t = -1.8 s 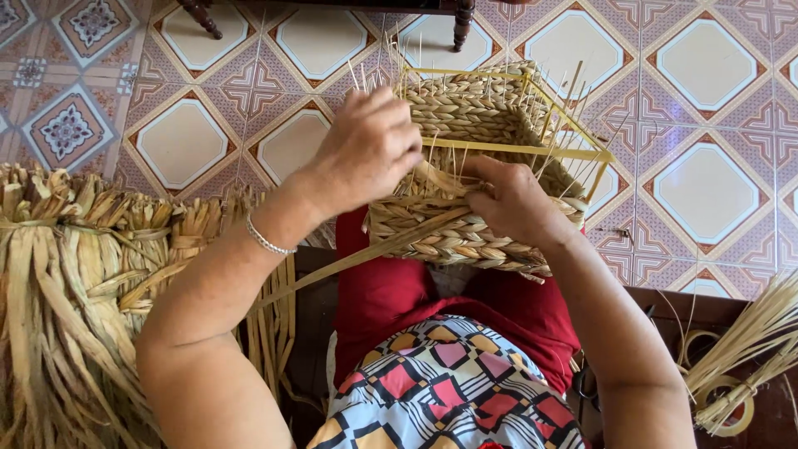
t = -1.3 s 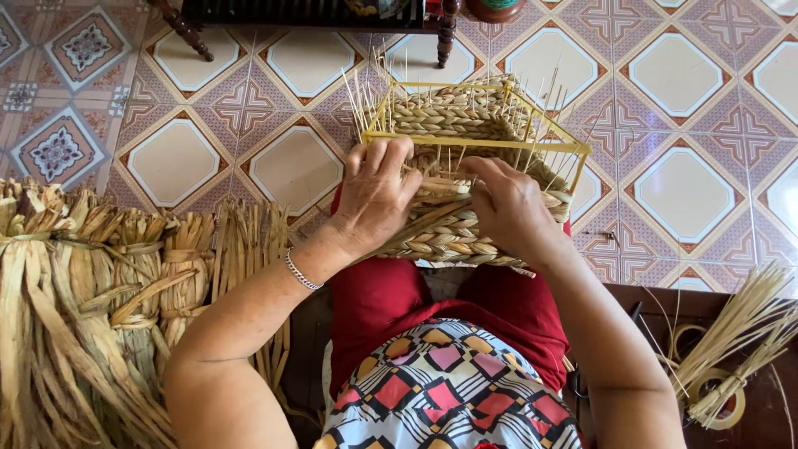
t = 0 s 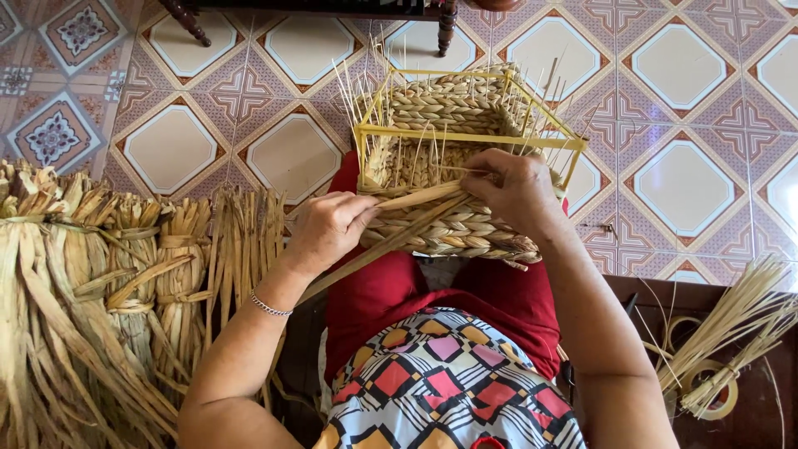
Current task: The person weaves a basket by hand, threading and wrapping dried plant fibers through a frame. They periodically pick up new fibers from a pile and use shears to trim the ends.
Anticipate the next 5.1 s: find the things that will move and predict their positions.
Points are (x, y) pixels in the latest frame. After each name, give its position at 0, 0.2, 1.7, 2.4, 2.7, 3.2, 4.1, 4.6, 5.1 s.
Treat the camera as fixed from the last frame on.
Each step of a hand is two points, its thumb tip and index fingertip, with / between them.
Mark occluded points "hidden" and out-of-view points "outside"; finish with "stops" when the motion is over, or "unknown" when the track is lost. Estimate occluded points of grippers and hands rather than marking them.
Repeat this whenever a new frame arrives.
partly woven basket with yellow wire frame: (464, 185) (465, 183) (473, 179) (481, 184) (484, 180) (486, 183) (488, 178) (499, 180) (511, 181)
left hand: (376, 212)/(374, 205) (372, 213)/(363, 207) (415, 230)/(411, 208) (453, 182)/(451, 170) (459, 190)/(456, 187) (401, 197)/(399, 175) (450, 220)/(454, 204) (438, 169)/(446, 163) (415, 174)/(413, 168)
right hand: (463, 180)/(467, 165) (466, 181)/(471, 164) (480, 181)/(468, 166) (479, 185)/(477, 171) (484, 177)/(484, 167) (466, 188)/(471, 177) (459, 187)/(462, 177) (475, 183)/(474, 172) (465, 186)/(466, 179)

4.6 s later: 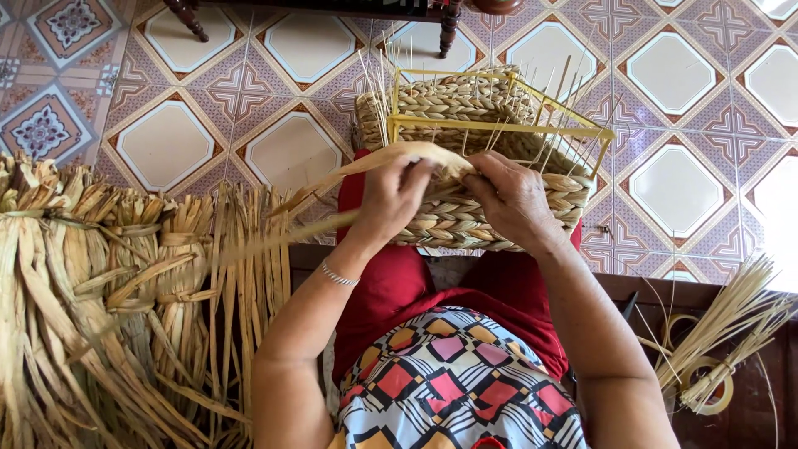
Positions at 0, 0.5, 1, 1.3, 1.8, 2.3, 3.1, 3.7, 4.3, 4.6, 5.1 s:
left hand: (430, 164)/(439, 157) (407, 168)/(404, 161) (410, 254)/(395, 211) (380, 186)/(374, 185) (443, 157)/(443, 154) (426, 182)/(424, 178) (385, 221)/(377, 212) (395, 162)/(400, 147) (376, 170)/(386, 157) (322, 165)/(338, 170) (284, 165)/(311, 179)
right hand: (467, 177)/(465, 166) (456, 180)/(458, 173) (456, 162)/(466, 156) (446, 182)/(441, 159) (460, 176)/(456, 164) (439, 177)/(439, 169) (434, 172)/(424, 162) (425, 167)/(427, 143) (426, 172)/(422, 161) (411, 176)/(413, 166) (384, 175)/(397, 164)

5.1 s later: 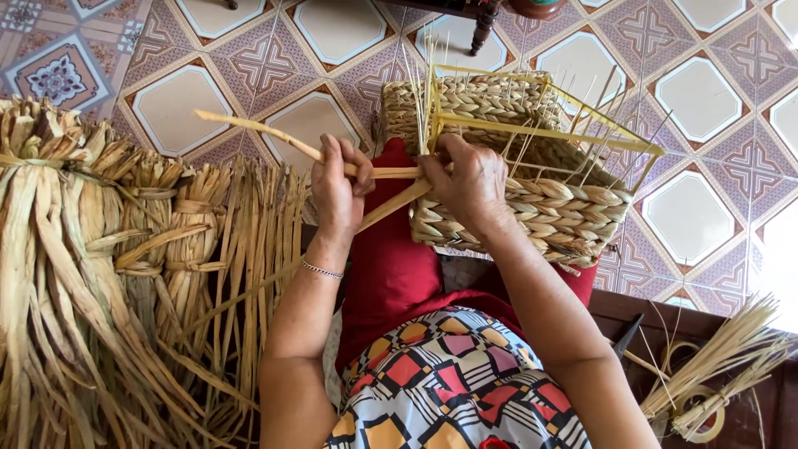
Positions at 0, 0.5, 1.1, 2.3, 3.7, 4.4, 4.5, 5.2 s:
partly woven basket with yellow wire frame: (529, 185) (534, 184) (546, 177) (476, 170) (485, 171) (486, 164) (483, 166) (492, 164)
left hand: (324, 138)/(349, 156) (388, 228)/(375, 215) (378, 128)/(368, 112) (382, 180)/(346, 144) (522, 196)/(542, 188) (561, 189)/(564, 173) (573, 188)/(573, 168) (527, 185)/(534, 172)
right hand: (422, 161)/(436, 152) (439, 156)/(442, 145) (464, 140)/(467, 133) (601, 194)/(608, 177) (585, 195)/(591, 197) (583, 198)/(584, 191) (584, 199)/(586, 191) (572, 197)/(576, 197)

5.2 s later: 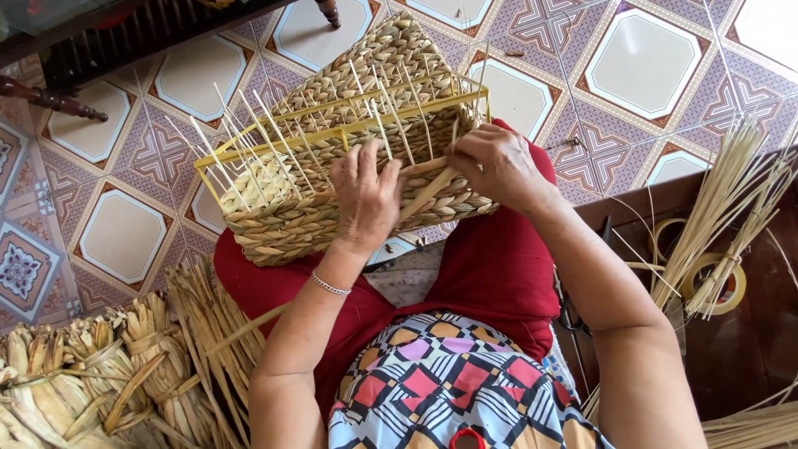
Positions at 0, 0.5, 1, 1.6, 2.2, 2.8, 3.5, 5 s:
partly woven basket with yellow wire frame: (355, 177) (359, 171) (357, 180) (359, 177) (355, 176) (352, 180) (352, 174) (379, 161)
left hand: (401, 175)/(397, 162) (400, 215)/(395, 195) (432, 157)/(427, 137) (436, 191)/(429, 171) (414, 215)/(413, 187) (417, 149)/(410, 149) (372, 180)/(365, 178) (192, 280)/(191, 279)
right hand: (450, 160)/(454, 157) (444, 158)/(441, 143) (455, 158)/(453, 150) (443, 174)/(436, 161) (434, 151)/(430, 133) (427, 164)/(423, 155) (416, 165)/(420, 158) (455, 152)/(462, 149)

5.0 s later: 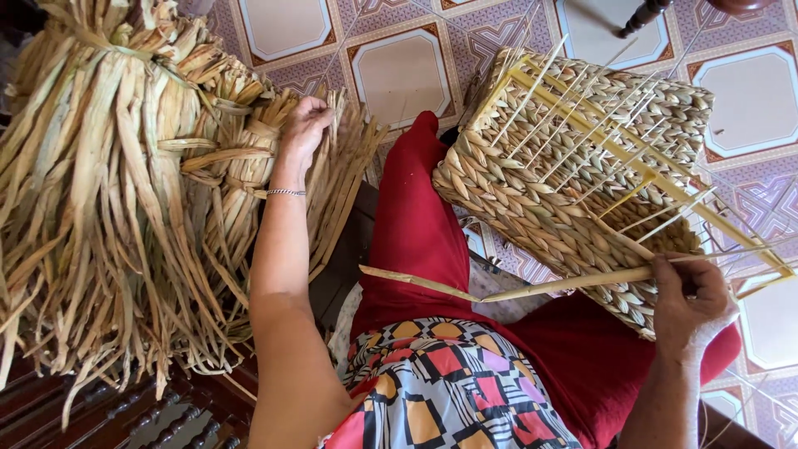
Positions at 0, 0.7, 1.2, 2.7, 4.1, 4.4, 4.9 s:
partly woven basket with yellow wire frame: (586, 200) (596, 206) (611, 203) (609, 210) (602, 207) (595, 202) (610, 205)
long dried plant fiber strand: (312, 175) (423, 195) (545, 219) (482, 302) (481, 142) (470, 149) (443, 211)
left hand: (333, 112)/(332, 109) (567, 172)/(577, 164) (650, 259)/(649, 248) (623, 268)/(630, 265) (606, 252)/(625, 247) (612, 220)/(634, 199) (601, 254)/(635, 237)
right hand: (663, 264)/(671, 269) (658, 260)/(668, 259) (652, 271)/(667, 273) (643, 243)/(644, 231) (629, 237)/(636, 226) (631, 241)/(647, 229) (626, 219)/(627, 219)

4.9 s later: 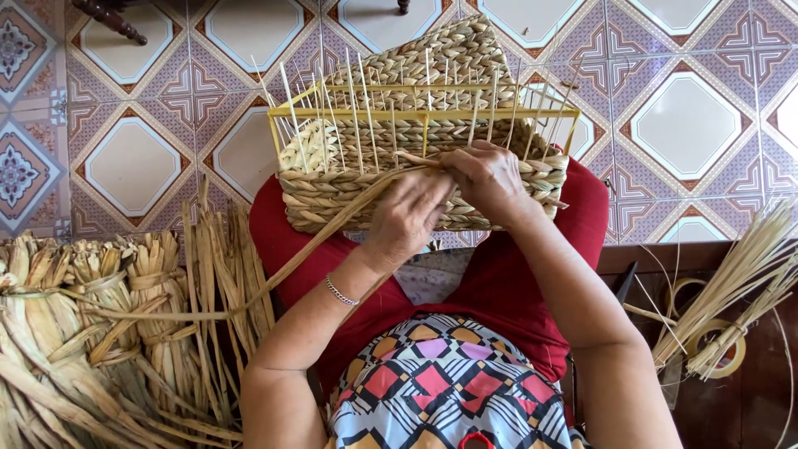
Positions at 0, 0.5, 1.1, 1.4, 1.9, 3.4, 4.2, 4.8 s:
partly woven basket with yellow wire frame: (421, 162) (421, 162) (420, 161) (425, 162) (425, 163) (424, 164) (429, 167) (451, 157)
long dried plant fiber strand: (297, 261) (288, 286) (259, 310) (258, 315) (258, 314) (381, 222) (351, 259) (360, 275)
left hand: (446, 202)/(450, 175) (400, 187)/(404, 176) (411, 167)/(408, 155) (417, 158)/(420, 155) (423, 150)/(428, 136) (359, 170)/(367, 175) (345, 183)/(351, 185) (316, 184)/(298, 164)
right hand: (445, 162)/(445, 161) (442, 157)/(450, 159) (430, 172)/(428, 156) (442, 148)/(440, 138) (421, 176)/(430, 162) (570, 162)/(580, 153) (562, 162)/(570, 156) (592, 132)/(589, 126)

